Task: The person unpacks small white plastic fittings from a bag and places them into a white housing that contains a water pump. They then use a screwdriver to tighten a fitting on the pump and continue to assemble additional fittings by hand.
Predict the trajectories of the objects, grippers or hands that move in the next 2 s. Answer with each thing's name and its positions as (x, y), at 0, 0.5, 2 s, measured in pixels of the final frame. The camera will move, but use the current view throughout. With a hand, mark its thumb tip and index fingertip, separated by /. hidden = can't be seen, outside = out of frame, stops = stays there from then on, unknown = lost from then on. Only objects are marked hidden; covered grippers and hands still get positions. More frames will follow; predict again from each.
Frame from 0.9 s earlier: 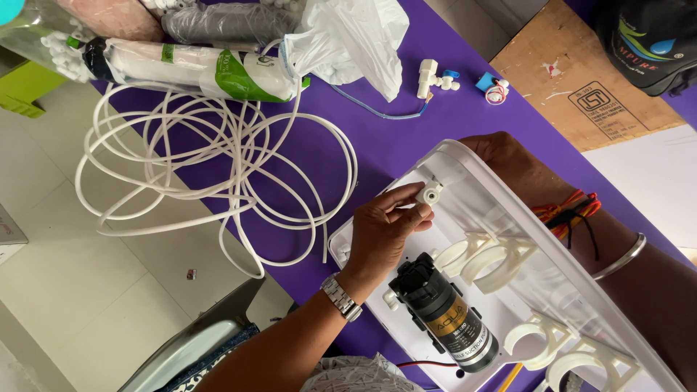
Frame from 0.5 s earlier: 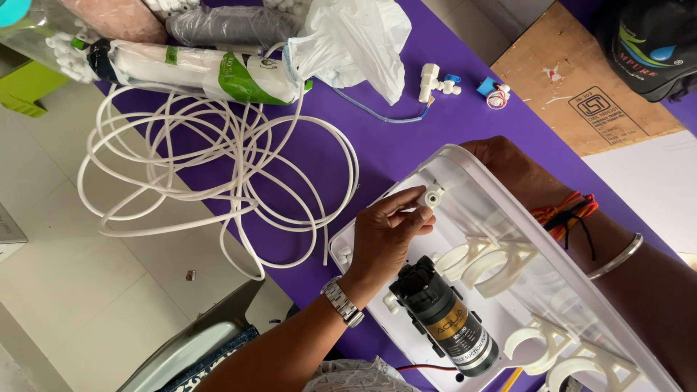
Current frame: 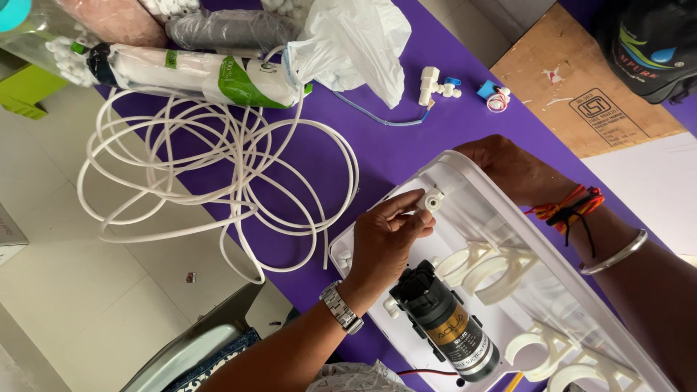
right hand: (497, 134)/(444, 149) (487, 143)/(444, 158) (472, 165)/(442, 164)

